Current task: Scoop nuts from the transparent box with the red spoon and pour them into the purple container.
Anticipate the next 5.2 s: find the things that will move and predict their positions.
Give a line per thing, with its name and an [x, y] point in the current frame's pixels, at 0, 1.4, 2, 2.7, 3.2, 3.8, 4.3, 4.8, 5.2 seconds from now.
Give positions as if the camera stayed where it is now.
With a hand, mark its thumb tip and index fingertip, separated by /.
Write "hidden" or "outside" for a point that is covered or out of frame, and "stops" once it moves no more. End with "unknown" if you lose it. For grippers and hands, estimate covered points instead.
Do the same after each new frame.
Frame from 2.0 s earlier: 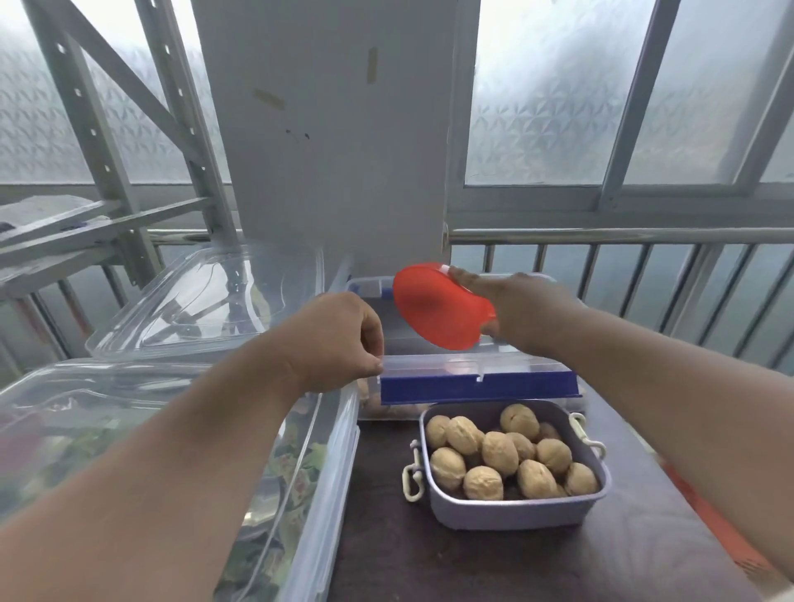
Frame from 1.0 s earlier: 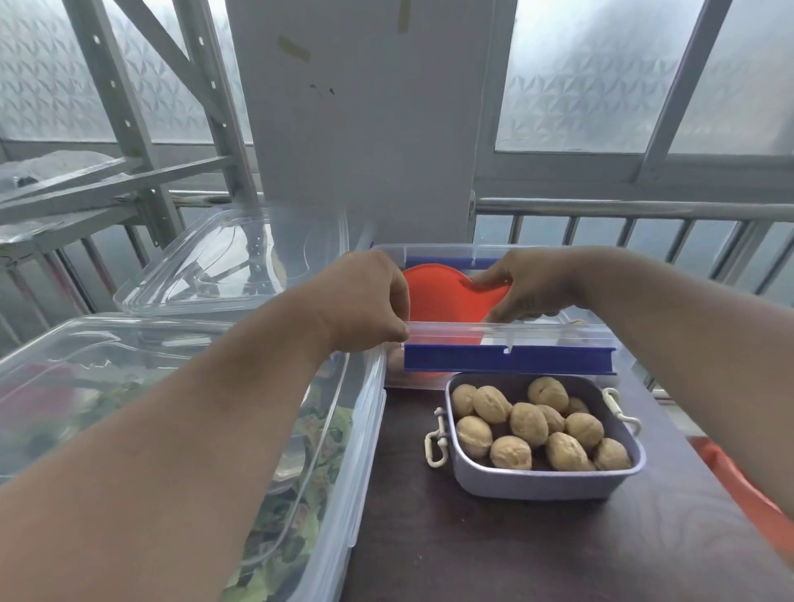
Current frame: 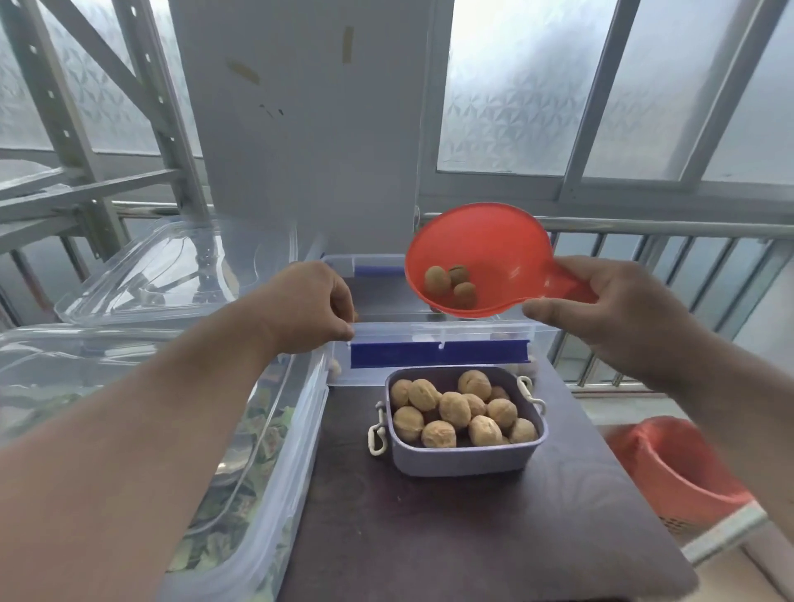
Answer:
red plastic scoop spoon: [486, 261] [472, 331] [507, 249] [403, 288] [379, 296] [383, 305] [405, 276] [486, 293] [500, 343]
walnut: hidden hidden hidden hidden hidden hidden [383, 293] [452, 324] [483, 384]
right hand: [525, 307]/[523, 288] [551, 392]/[543, 328] [530, 317]/[557, 259] [441, 306]/[428, 289] [407, 332]/[382, 254] [423, 335]/[376, 295] [459, 309]/[437, 289] [529, 360]/[522, 259] [545, 429]/[576, 302]

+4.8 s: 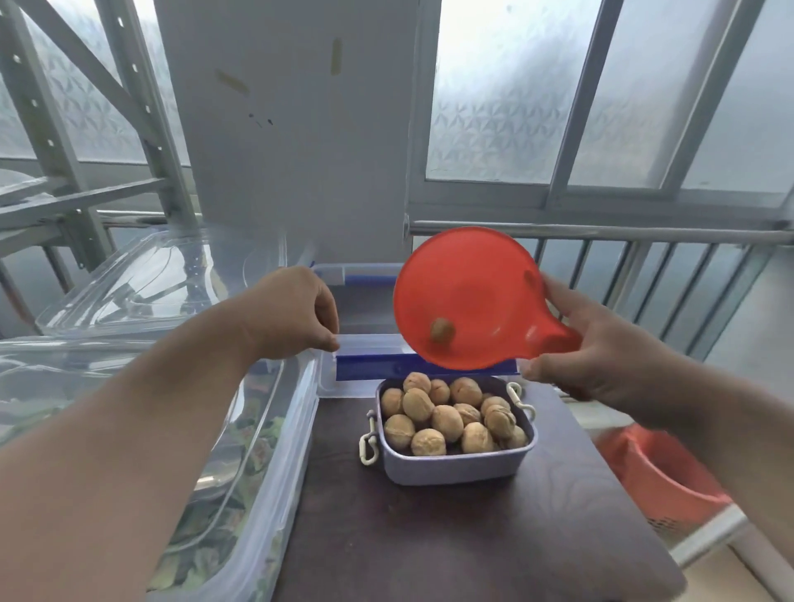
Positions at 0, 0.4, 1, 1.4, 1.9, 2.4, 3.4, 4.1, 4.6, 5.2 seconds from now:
red plastic scoop spoon: [474, 300] [488, 351] [488, 289] [383, 312] [367, 317] [380, 309] [366, 316] [448, 273] [465, 289] [473, 302]
walnut: [442, 331] [475, 391] stops
scoopful of four walnuts: hidden hidden hidden hidden hidden hidden hidden [422, 291] [436, 306] [443, 324]
right hand: [517, 367]/[509, 268] [534, 435]/[562, 309] [527, 377]/[560, 257] [427, 334]/[389, 282] [416, 320]/[393, 320] [436, 334]/[403, 308] [397, 335]/[395, 333] [483, 309]/[476, 294] [493, 330]/[497, 300] [504, 358]/[510, 279]

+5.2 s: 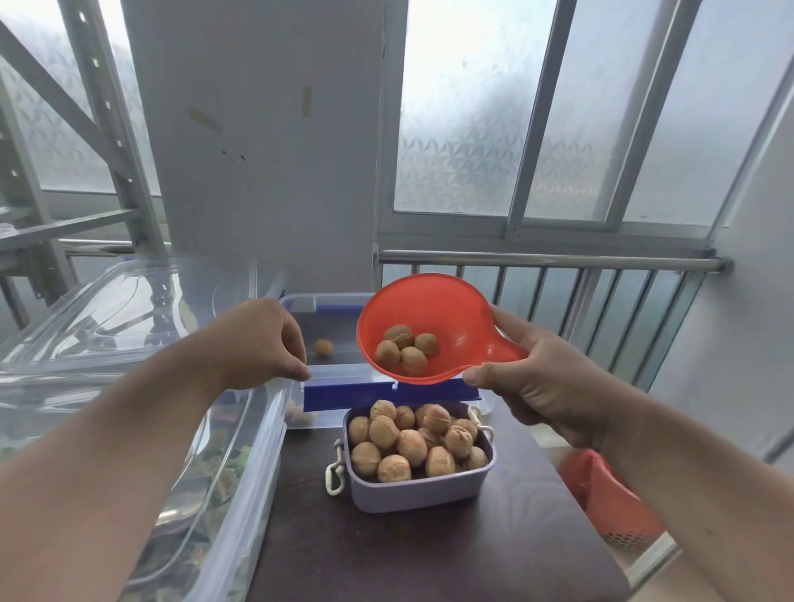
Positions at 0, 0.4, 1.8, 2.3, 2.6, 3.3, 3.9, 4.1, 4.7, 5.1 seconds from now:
red plastic scoop spoon: [432, 329] [441, 340] [420, 363] [434, 365] [456, 336] [418, 312] [336, 341] [331, 342] [358, 330] [442, 325]
scoopful of four walnuts: [404, 350] [416, 362] hidden hidden hidden hidden hidden hidden hidden hidden
walnut: hidden hidden hidden hidden hidden hidden hidden hidden [336, 342] [408, 338]
right hand: [460, 380]/[465, 307] [472, 404]/[484, 307] [482, 442]/[461, 348] [478, 452]/[478, 343] [466, 391]/[492, 317] [433, 323]/[440, 321] [376, 350]/[345, 321] [367, 343]/[345, 340] [399, 331]/[403, 326] [493, 354]/[484, 338]

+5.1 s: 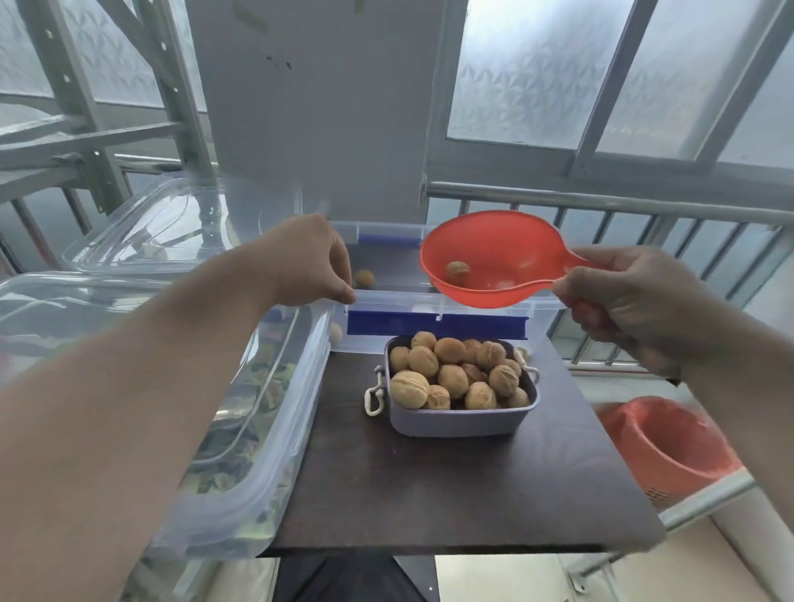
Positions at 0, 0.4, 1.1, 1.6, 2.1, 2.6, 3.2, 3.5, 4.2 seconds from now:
red plastic scoop spoon: [499, 258] [542, 287] [526, 283] [471, 237] [381, 249] [378, 261] [381, 274] [406, 239] [528, 274]
walnut: [457, 272] [509, 330] [478, 366] stops
walnut: hidden hidden hidden hidden hidden hidden hidden [384, 262] [491, 314]
right hand: [553, 293]/[543, 276] [579, 353]/[593, 271] [575, 364]/[605, 275] [493, 277]/[504, 225] [400, 267]/[406, 243] [398, 267]/[405, 277] [406, 277]/[413, 282] [448, 252]/[446, 256] [573, 335]/[591, 261]

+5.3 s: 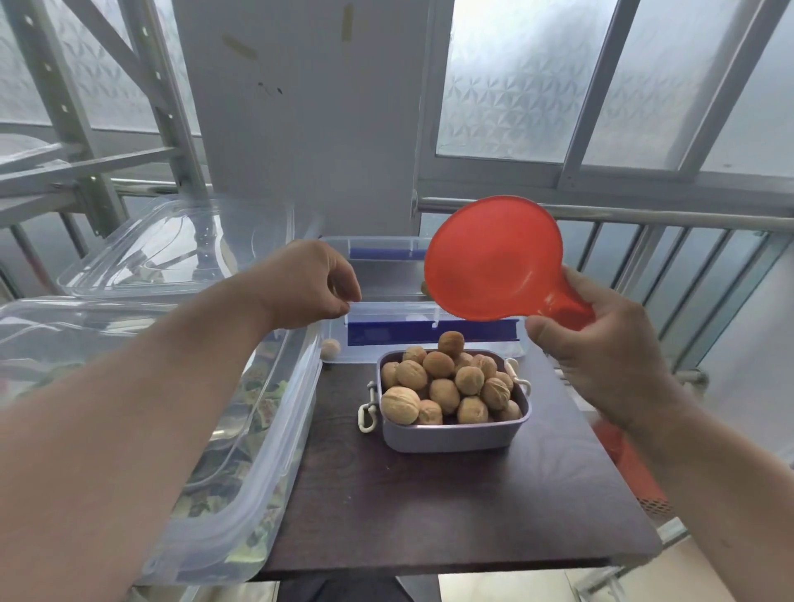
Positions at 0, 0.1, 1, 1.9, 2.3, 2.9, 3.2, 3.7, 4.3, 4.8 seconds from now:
red plastic scoop spoon: [499, 261] [490, 256] [396, 305] [371, 287] [370, 283] [369, 282] [378, 276] [363, 270] [370, 293] [379, 287]
left hand: [347, 306]/[361, 302] [345, 307]/[362, 304] [340, 309]/[356, 300] [339, 311]/[347, 288] [341, 311]/[345, 288] [334, 310]/[338, 304] stops
right hand: [524, 317]/[548, 263] [512, 302]/[530, 268] [428, 289]/[451, 318] [434, 289]/[399, 281] [413, 266]/[396, 278] [399, 258]/[387, 264] [422, 271]/[406, 278] [388, 256]/[361, 251] [406, 271]/[389, 279] [430, 280]/[416, 286]

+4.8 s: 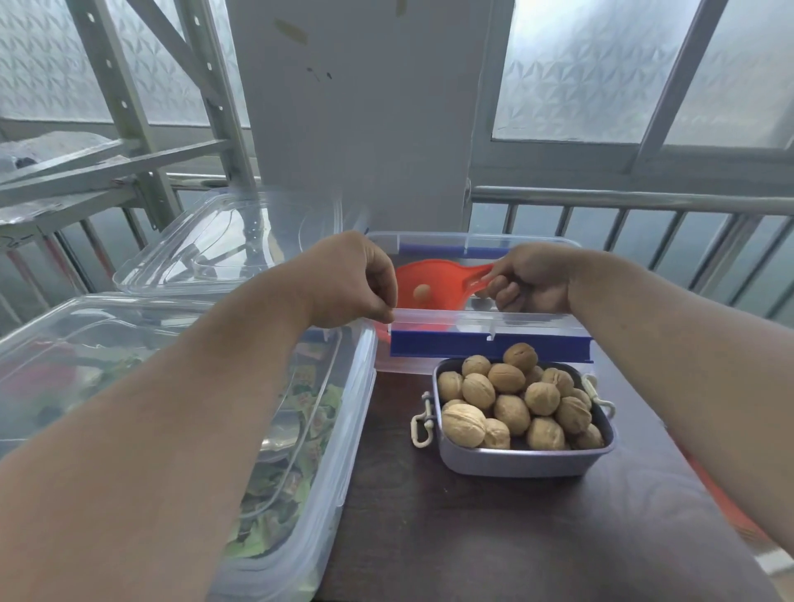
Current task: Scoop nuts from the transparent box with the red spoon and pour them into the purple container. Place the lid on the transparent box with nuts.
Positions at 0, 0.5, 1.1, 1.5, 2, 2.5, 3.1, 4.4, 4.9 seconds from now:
red plastic scoop spoon: [432, 285] [510, 255] [574, 278] [564, 295] [568, 261] [504, 259] [477, 280] [430, 285] [430, 285]
walnut: [422, 293] [493, 286] [536, 331] [532, 363] [538, 366] [538, 366] [538, 366] [538, 366] hidden
left hand: [390, 319]/[393, 311] [388, 318]/[392, 311] [396, 316]/[398, 308] [396, 316]/[398, 307] [390, 316]/[393, 313] [387, 318]/[391, 319] [413, 307]/[413, 298] [412, 251]/[407, 234] [263, 259]/[272, 211]
right hand: [489, 279]/[473, 286] [599, 263]/[586, 259] [691, 305]/[664, 276] [693, 335]/[660, 290] [682, 307]/[665, 263] [584, 271]/[563, 271] [530, 258]/[522, 269] [443, 224]/[446, 215] [318, 247]/[334, 233]

